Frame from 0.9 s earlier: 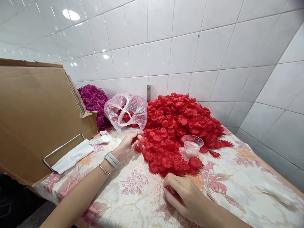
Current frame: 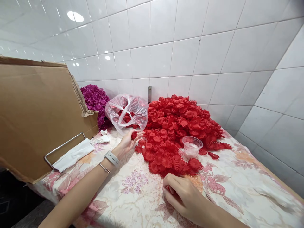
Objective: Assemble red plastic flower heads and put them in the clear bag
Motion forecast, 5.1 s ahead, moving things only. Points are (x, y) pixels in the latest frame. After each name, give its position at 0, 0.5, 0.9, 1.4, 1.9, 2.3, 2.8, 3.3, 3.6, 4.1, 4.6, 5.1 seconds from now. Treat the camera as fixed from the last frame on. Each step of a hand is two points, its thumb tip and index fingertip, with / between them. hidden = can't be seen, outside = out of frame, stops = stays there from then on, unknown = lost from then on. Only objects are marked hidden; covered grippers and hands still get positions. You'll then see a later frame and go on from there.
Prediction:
red plastic flower head: (134, 135) (130, 133) (135, 136) (138, 137) (141, 137) (152, 143) (169, 164) (164, 164) (165, 168) (163, 165) (163, 166) (169, 168)
left hand: (137, 130)/(140, 130) (131, 127)/(131, 135) (134, 128)/(140, 132) (137, 130)/(143, 133) (140, 132)/(146, 133) (153, 137)/(156, 141) (172, 169)/(166, 164) (164, 155)/(173, 164) (165, 157)/(175, 167) (163, 155)/(173, 160) (164, 161)/(168, 161) (167, 160)/(173, 166)
right hand: (167, 188)/(167, 196) (167, 188)/(167, 195) (168, 188)/(167, 195) (168, 186)/(168, 192) (167, 186)/(167, 192) (172, 173)/(171, 176) (170, 174)/(168, 174) (185, 139)/(185, 138) (185, 145)/(193, 139) (171, 160)/(161, 159) (168, 161)/(157, 158) (168, 170)/(162, 160)

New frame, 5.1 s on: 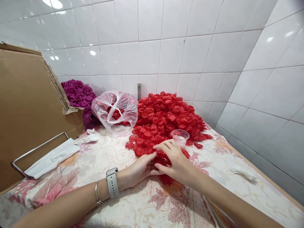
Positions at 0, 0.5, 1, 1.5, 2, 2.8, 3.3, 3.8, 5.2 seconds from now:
red plastic flower head: (160, 160) hidden hidden hidden hidden hidden hidden hidden (159, 153)
left hand: (158, 153)/(163, 158) (157, 151)/(163, 162) (161, 166)/(163, 154) (146, 148)/(148, 139) unknown
right hand: (159, 162)/(153, 154) (172, 136)/(172, 133) (172, 141)/(168, 136) (171, 149)/(163, 145) (175, 153)/(166, 154) (174, 152)/(164, 151) (174, 154)/(169, 160) (176, 152)/(164, 146) (160, 156)/(154, 147)

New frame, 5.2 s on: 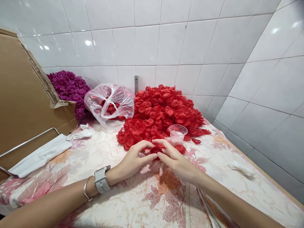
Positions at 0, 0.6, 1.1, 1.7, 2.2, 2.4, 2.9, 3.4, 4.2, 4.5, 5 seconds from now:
red plastic flower head: (155, 150) (149, 149) (147, 151) (154, 153) (148, 151) (147, 150) (150, 156) (149, 149) (153, 155) (151, 155) (155, 152)
left hand: (157, 154)/(157, 152) (155, 147)/(154, 152) (154, 150)/(151, 158) (159, 157)/(158, 162) (156, 152)/(157, 153) (155, 148)/(155, 155) (158, 158)/(153, 164) (154, 148)/(151, 151) (158, 156)/(155, 162) (157, 154)/(154, 160) (157, 152)/(156, 157)
right hand: (156, 153)/(150, 143) (165, 141)/(162, 137) (161, 145)/(159, 144) (159, 154)/(160, 156) (167, 145)/(170, 145) (164, 146)/(170, 145) (156, 161)/(157, 161) (168, 148)/(169, 145) (160, 155)/(160, 158) (157, 155)/(160, 155) (163, 147)/(166, 150)

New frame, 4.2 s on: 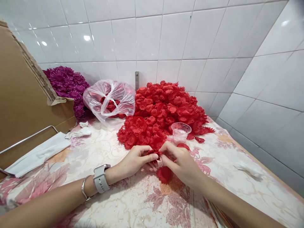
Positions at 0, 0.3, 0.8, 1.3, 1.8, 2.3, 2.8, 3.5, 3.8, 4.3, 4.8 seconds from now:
red plastic flower head: (155, 155) (153, 154) (157, 151) (148, 155) (156, 152) (153, 156) (157, 153) (153, 154) (152, 154) (159, 152) (154, 154)
left hand: (161, 156)/(158, 162) (160, 153)/(156, 160) (160, 152)/(159, 156) (157, 153)/(149, 162) (159, 155)/(157, 159) (160, 155)/(155, 162) (160, 157)/(159, 162) (157, 154)/(156, 160) (158, 152)/(152, 162) (160, 156)/(158, 160) (158, 152)/(153, 160)
right hand: (163, 155)/(163, 158) (159, 155)/(162, 155) (166, 146)/(169, 150) (158, 155)/(163, 158) (167, 150)/(171, 155) (159, 157)/(162, 160) (164, 154)/(165, 159) (167, 146)/(172, 150) (162, 150)/(172, 156) (164, 153)/(164, 158) (167, 146)/(174, 151)

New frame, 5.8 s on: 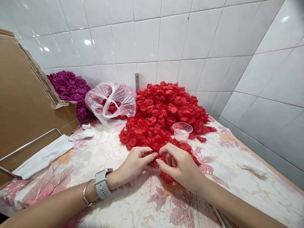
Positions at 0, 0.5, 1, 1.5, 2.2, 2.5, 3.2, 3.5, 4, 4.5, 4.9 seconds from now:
red plastic flower head: (155, 158) (155, 151) (152, 157) (158, 152) (152, 159) (158, 157) (156, 152) (155, 157) (158, 157) (155, 152) (157, 155)
left hand: (160, 155)/(156, 163) (158, 150)/(153, 158) (162, 158)/(155, 165) (162, 153)/(159, 161) (160, 156)/(155, 165) (163, 158)/(158, 167) (158, 150)/(155, 159) (160, 155)/(156, 167) (162, 155)/(159, 162) (160, 152)/(160, 154) (161, 157)/(160, 160)
right hand: (160, 159)/(160, 160) (176, 141)/(179, 143) (158, 161)/(159, 164) (171, 144)/(174, 149) (159, 161)/(161, 163) (164, 155)/(166, 160) (167, 153)/(170, 153) (160, 160)/(161, 161) (162, 152)/(163, 157) (167, 144)/(176, 148) (161, 159)/(158, 162)

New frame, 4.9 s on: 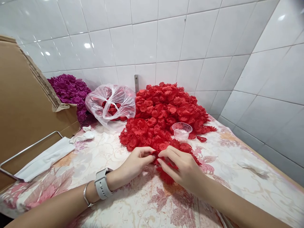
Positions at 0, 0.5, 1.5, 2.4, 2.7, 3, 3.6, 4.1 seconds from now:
red plastic flower head: (157, 156) (154, 157) (155, 156) (157, 152) (156, 152) (155, 157) (161, 151) (155, 149)
left hand: (161, 158)/(160, 161) (162, 157)/(156, 164) (160, 153)/(154, 162) (159, 150)/(158, 153) (159, 152)/(157, 156) (163, 156)/(156, 164) (163, 155)/(159, 159) (158, 148)/(155, 153)
right hand: (161, 160)/(158, 163) (160, 159)/(158, 162) (163, 154)/(166, 159) (173, 140)/(178, 143) (169, 148)/(172, 150) (159, 160)/(159, 162) (165, 149)/(168, 152) (172, 141)/(176, 143)

